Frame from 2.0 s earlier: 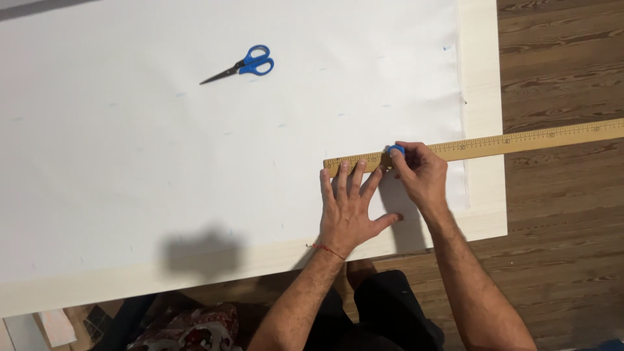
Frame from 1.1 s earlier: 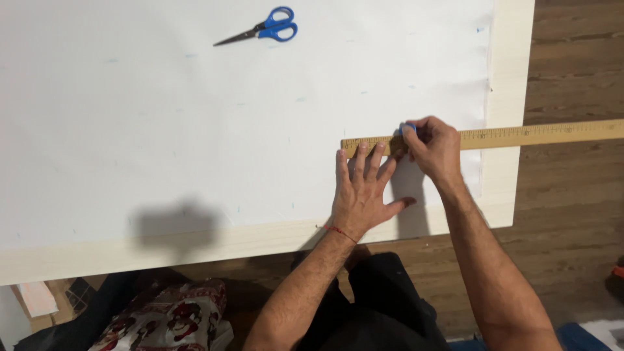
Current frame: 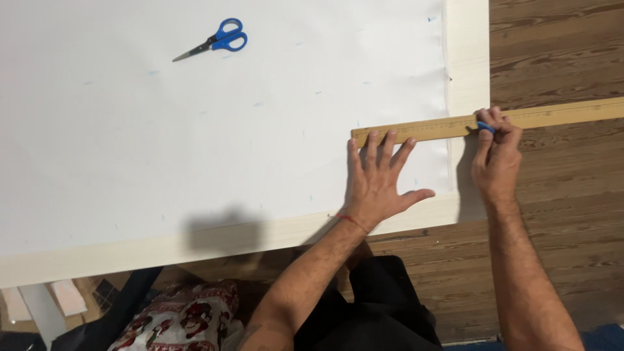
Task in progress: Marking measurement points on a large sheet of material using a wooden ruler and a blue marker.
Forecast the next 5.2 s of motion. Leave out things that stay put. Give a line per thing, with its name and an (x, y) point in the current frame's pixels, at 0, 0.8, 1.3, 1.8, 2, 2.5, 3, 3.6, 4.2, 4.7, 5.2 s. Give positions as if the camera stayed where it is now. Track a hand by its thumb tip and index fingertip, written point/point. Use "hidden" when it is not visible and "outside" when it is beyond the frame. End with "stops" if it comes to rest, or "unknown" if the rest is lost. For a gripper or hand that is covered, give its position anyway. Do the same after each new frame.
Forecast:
long wooden ruler: (492, 122) (514, 114) (511, 114) (510, 114) (511, 112) (516, 114) (530, 110) (556, 118) (511, 210) (258, 234) (184, 235)
small blue chalk marker: (485, 127) (489, 111) (427, 110) (417, 104) (417, 111) (420, 100) (419, 111) (500, 112) (361, 241) (214, 243) (159, 230)
left hand: (434, 197)/(413, 137) (440, 191)/(422, 134) (435, 189)/(417, 136) (435, 189)/(416, 136) (435, 190)/(416, 134) (436, 189)/(416, 133) (435, 188)/(415, 132) (423, 215)/(398, 168) unknown
right hand: (486, 130)/(492, 124) (486, 113)/(491, 112) (427, 112)/(431, 108) (422, 103)/(423, 100) (424, 110)/(425, 107) (422, 100)/(427, 98) (423, 106)/(427, 104) (503, 116)/(502, 125) (363, 252)/(372, 240) (221, 259)/(219, 236) (159, 244)/(175, 228)

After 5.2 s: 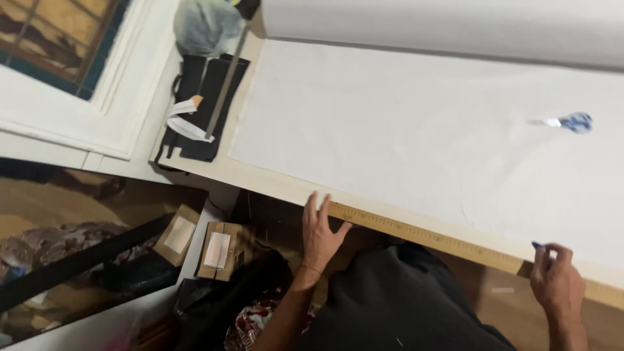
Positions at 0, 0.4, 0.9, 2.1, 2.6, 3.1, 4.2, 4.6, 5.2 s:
long wooden ruler: (478, 253) (473, 243) (407, 185) (409, 159) (409, 159) (388, 154) (356, 116) (355, 117) (352, 109)
small blue chalk marker: (537, 245) (486, 220) (416, 185) (364, 177) (336, 160) (379, 153) (365, 126) (366, 125) (377, 114)
left hand: (350, 223)/(328, 197) (309, 172)/(311, 174) (282, 107)/(292, 115) (282, 118)/(282, 127) (256, 128)/(258, 129) (303, 148)/(307, 119) (288, 109)/(291, 81) stops
right hand: (538, 253)/(549, 250) (483, 227)/(491, 224) (409, 191)/(418, 191) (357, 173)/(363, 174) (328, 158)/(336, 161) (376, 150)/(382, 146) (363, 125)/(371, 113) (363, 125)/(370, 116) (373, 111)/(375, 111)

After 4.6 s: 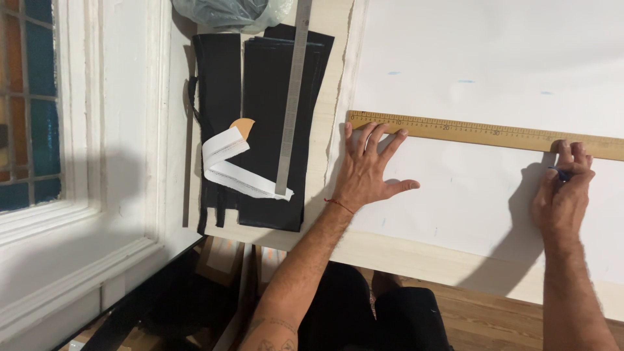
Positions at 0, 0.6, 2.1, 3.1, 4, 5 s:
long wooden ruler: (489, 135) (508, 137) (501, 134) (533, 141) (567, 143) (562, 141)
small blue chalk marker: (563, 175) (596, 156) (424, 97) (562, 156) (613, 135) (485, 110)
left hand: (420, 188)/(405, 132) (421, 187)/(405, 131) (416, 178)/(402, 130) (462, 198)/(449, 135) (488, 197)/(480, 136) (482, 193)/(469, 135)
right hand: (557, 174)/(565, 153) (580, 148)/(584, 149) (412, 94)/(418, 100) (566, 158)/(577, 157) (615, 131)/(617, 131) (483, 110)/(485, 103)

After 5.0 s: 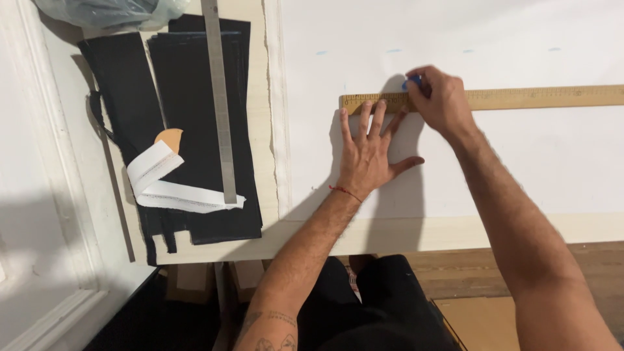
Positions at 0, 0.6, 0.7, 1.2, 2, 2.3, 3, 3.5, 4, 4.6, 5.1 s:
long wooden ruler: (485, 98) (505, 98) (508, 102) (543, 101) (566, 97) (555, 97) (555, 94) (580, 94) (616, 95) outside outside
small blue chalk marker: (412, 81) (447, 74) (482, 88) (552, 99) (482, 79) (471, 83) (479, 78) (574, 102) (620, 103) outside (540, 70)
left hand: (424, 164)/(403, 109) (428, 166)/(407, 108) (434, 167)/(412, 107) (492, 167)/(477, 106) (490, 164)/(461, 109) (488, 162)/(471, 103) (485, 161)/(474, 106) (507, 162)/(487, 101) (563, 160)/(543, 101) (558, 160)/(545, 98) (559, 159)/(530, 102)
right hand: (411, 81)/(411, 74) (448, 84)/(454, 69) (481, 94)/(487, 81) (554, 105)/(559, 99) (480, 80)/(481, 70) (471, 83)/(470, 77) (470, 81)/(469, 77) (577, 103)/(575, 90) outside outside (536, 74)/(531, 68)

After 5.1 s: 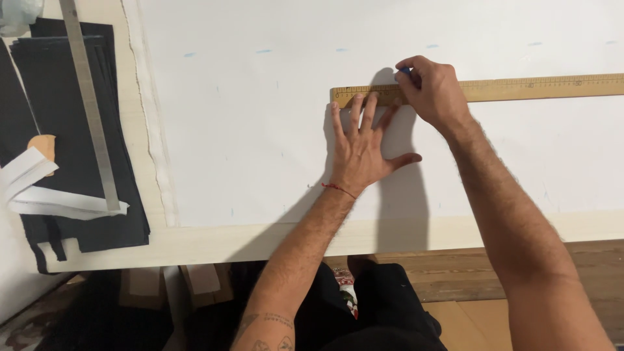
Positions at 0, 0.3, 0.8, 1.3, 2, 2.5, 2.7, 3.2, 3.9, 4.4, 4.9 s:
long wooden ruler: (480, 90) (470, 91) (469, 90) (488, 95) (539, 88) (569, 82) (598, 78) (568, 80) (550, 81) (580, 84) (606, 96)
small blue chalk marker: (405, 70) (405, 73) (406, 74) (482, 90) (555, 95) (557, 86) (527, 66) (467, 71) (465, 71) (523, 55) (595, 113)
left hand: (421, 162)/(393, 104) (418, 162)/(385, 106) (419, 161)/(395, 99) (427, 163)/(401, 101) (492, 159)/(472, 96) (493, 157)/(473, 92) (488, 162)/(470, 95) (485, 158)/(467, 96) (484, 158)/(466, 94) (485, 156)/(469, 94) (533, 172)/(509, 107)
right hand: (400, 74)/(398, 69) (398, 72)/(399, 67) (399, 71)/(400, 71) (482, 91)/(481, 88) (561, 97)/(562, 94) (557, 93)/(559, 88) (522, 73)/(522, 65) (469, 69)/(470, 78) (466, 66)/(470, 77) (521, 61)/(519, 67) (601, 115)/(602, 96)

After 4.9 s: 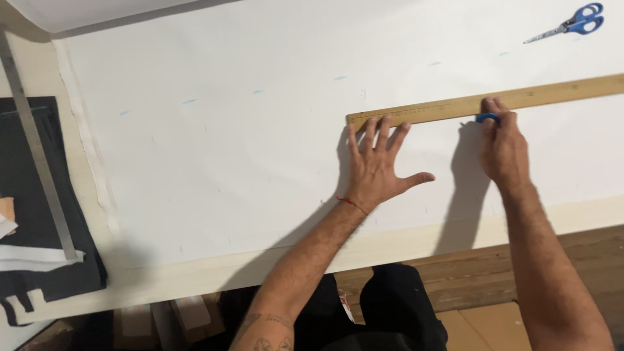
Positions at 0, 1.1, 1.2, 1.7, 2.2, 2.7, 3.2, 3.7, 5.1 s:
long wooden ruler: (485, 103) (526, 80) (519, 82) (499, 86) (502, 85) (550, 80) (572, 69) (584, 66) (573, 65)
small blue chalk marker: (487, 118) (456, 78) (436, 78) (424, 79) (426, 81) (496, 69) (581, 74) (584, 74) (485, 71)
left hand: (432, 181)/(404, 123) (452, 161)/(431, 107) (450, 159)/(425, 111) (449, 160)/(422, 108) (450, 159)/(424, 108) (459, 163)/(432, 108) (530, 143)/(498, 88) (526, 146)/(500, 88) (513, 147)/(485, 94)
right hand: (490, 120)/(492, 102) (455, 82)/(459, 84) (437, 78)/(440, 83) (424, 74)/(428, 85) (426, 77)/(432, 89) (493, 70)/(495, 73) (590, 74)/(587, 63) (594, 74)/(590, 64) (487, 71)/(493, 78)

